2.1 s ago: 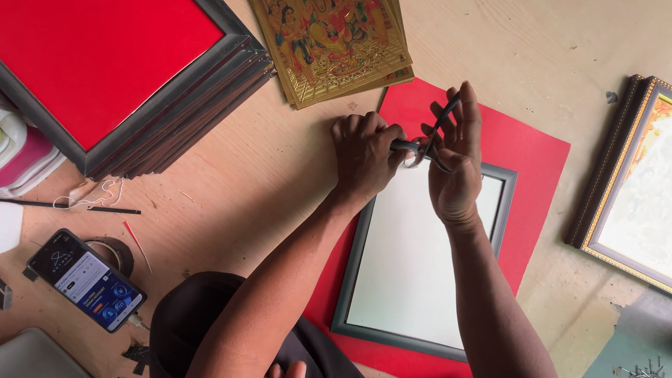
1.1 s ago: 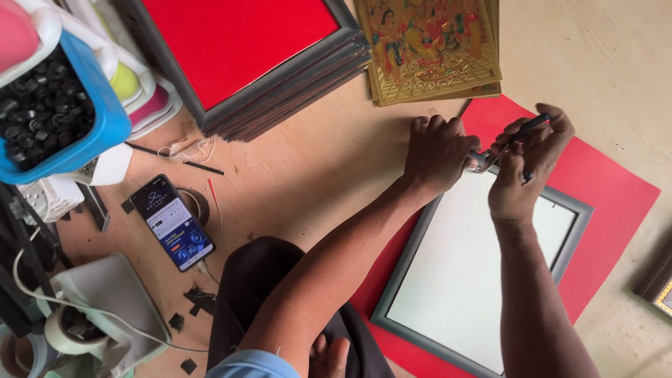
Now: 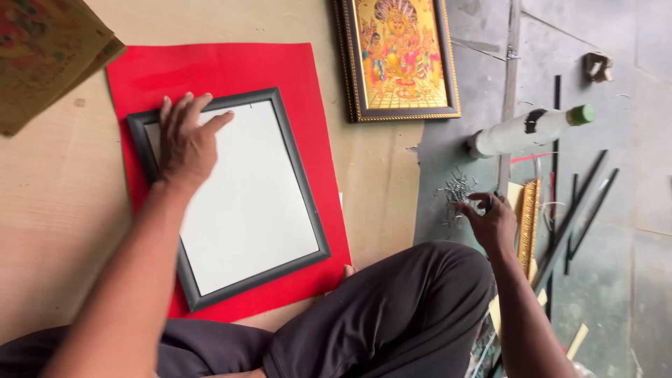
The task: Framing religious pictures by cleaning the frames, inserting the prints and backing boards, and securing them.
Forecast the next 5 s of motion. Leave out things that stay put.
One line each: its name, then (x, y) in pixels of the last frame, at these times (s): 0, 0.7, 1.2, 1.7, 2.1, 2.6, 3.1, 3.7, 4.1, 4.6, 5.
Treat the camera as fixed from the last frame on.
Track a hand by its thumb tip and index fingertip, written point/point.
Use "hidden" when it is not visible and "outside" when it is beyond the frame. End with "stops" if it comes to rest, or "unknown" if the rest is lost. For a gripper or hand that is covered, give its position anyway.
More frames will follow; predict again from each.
black picture frame with white backing board: (231, 197) (234, 195) (242, 194) (249, 207) (254, 205) (253, 204) (248, 201) (245, 202) (249, 198) stops
metal pliers with dark handles: (487, 203) (502, 196) (510, 196) (363, 158) (261, 121) (251, 115) (283, 76) (230, 91) (211, 94) (211, 90) (238, 88)
left hand: (208, 123)/(231, 113) (215, 126)/(233, 114) (226, 125)/(238, 108) (234, 123)/(222, 107) (221, 120)/(221, 104) (228, 117)/(223, 104) (229, 117)/(219, 103) (222, 113)/(213, 101) (218, 112)/(210, 103) (215, 109)/(207, 101) (214, 106)/(211, 102)
right hand: (458, 207)/(473, 198) (478, 196)/(480, 199) (483, 202)/(492, 209) (344, 172)/(357, 170) (245, 132)/(251, 130) (232, 127)/(241, 122) (267, 59)/(255, 34) (238, 93)/(238, 25) (222, 112)/(228, 33) (222, 120)/(220, 38) (234, 94)/(232, 50)

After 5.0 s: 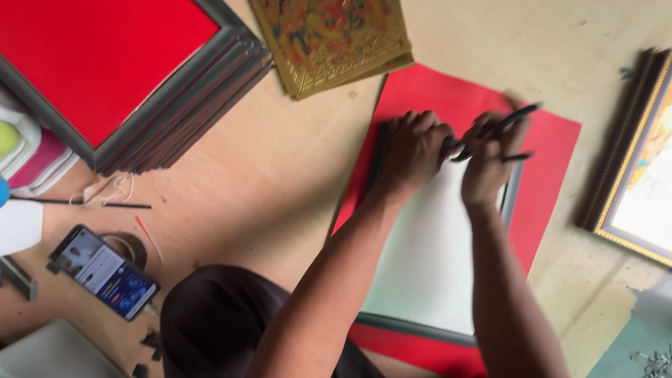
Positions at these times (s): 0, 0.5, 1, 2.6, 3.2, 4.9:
black picture frame with white backing board: (434, 236) (433, 237) (433, 235) (450, 236) (417, 234) (396, 225)
metal pliers with dark handles: (485, 140) (482, 135) (471, 133) hidden (537, 316) hidden
left hand: (450, 144)/(449, 140) (454, 145)/(447, 140) (453, 149)/(443, 138) (454, 146)/(446, 123) (317, 208)/(308, 212) (452, 213)/(462, 187)
right hand: (480, 144)/(501, 105) (481, 137)/(533, 84) (486, 148)/(526, 81) (630, 296)/(622, 274) (500, 326)/(516, 314) outside

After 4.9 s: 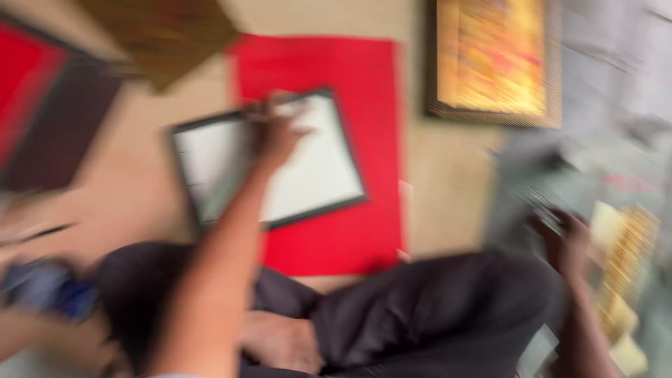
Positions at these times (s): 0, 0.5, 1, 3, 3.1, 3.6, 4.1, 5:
black picture frame with white backing board: (270, 163) (283, 186) (284, 183) (276, 196) (274, 198) (276, 199) (269, 208) (274, 208)
metal pliers with dark handles: hidden hidden hidden hidden (317, 116) (298, 129) (309, 135) (314, 123)
left hand: (310, 134)/(306, 110) (311, 157)/(306, 128) (311, 146)/(314, 126) (303, 136)/(293, 125) (302, 136)/(292, 125) (303, 137)/(297, 127) (313, 143)/(305, 135) (311, 143)/(307, 134)

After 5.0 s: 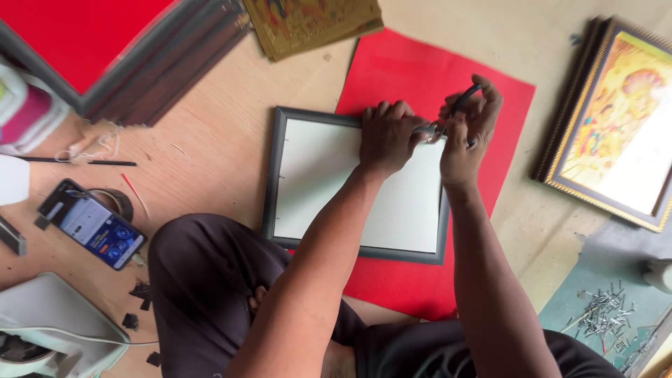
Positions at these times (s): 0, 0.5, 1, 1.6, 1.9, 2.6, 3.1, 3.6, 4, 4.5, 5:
black picture frame with white backing board: (359, 185) (394, 183) (413, 182) (382, 188) (388, 193) (400, 185) (396, 186) (385, 190) (389, 190) (381, 188) (382, 188)
metal pliers with dark handles: (449, 121) hidden hidden (660, 350) (654, 329) (517, 229) (420, 159) (459, 144) (504, 112) (447, 125) (436, 125)
left hand: (423, 137)/(424, 128) (380, 121)/(374, 109) (404, 121)/(394, 108) (390, 134)/(397, 137) (398, 142)/(409, 144) (389, 145)/(398, 137) (396, 147)/(399, 139) (410, 156)/(403, 144) (410, 159)/(405, 140) (419, 139)/(418, 126) (424, 139)/(415, 128)

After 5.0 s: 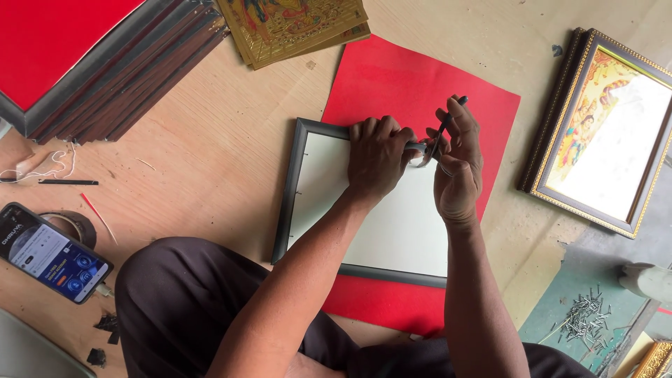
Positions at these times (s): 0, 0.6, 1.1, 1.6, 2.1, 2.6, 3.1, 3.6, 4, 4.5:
black picture frame with white backing board: (375, 203) (377, 203) (376, 203) (382, 213) (383, 206) (411, 224) (415, 234) (421, 235) (427, 232) (426, 234)
metal pliers with dark handles: (437, 142) (430, 141) (427, 135) (526, 185) outside (622, 355) (560, 303) (485, 240) (413, 179) (398, 168)
left hand: (420, 153)/(410, 141) (415, 153)/(409, 142) (409, 149)/(403, 148) (393, 160)/(401, 142) (339, 132)/(324, 120) (363, 147)/(352, 130) (352, 153)/(348, 138) (363, 160)/(360, 140) (369, 159)/(369, 141) (372, 162)/(374, 147)
right hand: (447, 162)/(452, 102) (435, 172)/(452, 102) (426, 160)/(454, 93) (581, 187)/(597, 143) outside (600, 342)/(609, 340) (386, 347)/(368, 329) (450, 277)/(462, 264) (387, 184)/(396, 189) (374, 168)/(386, 173)

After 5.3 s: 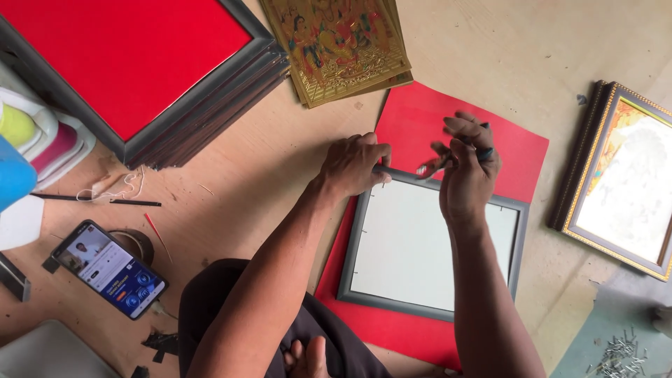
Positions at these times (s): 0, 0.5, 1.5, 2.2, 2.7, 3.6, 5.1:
metal pliers with dark handles: (452, 158) (410, 161) (399, 152) outside outside outside (472, 212)
left hand: (387, 181)/(382, 161) (386, 180)/(377, 161) (383, 176)/(376, 161) (400, 180)/(394, 164) (403, 192)/(398, 174) (408, 191)/(406, 179) (416, 206)/(411, 179)
right hand: (452, 147)/(445, 125) (416, 182)/(426, 122) (395, 172)/(410, 125) outside outside outside (449, 208)/(449, 205)

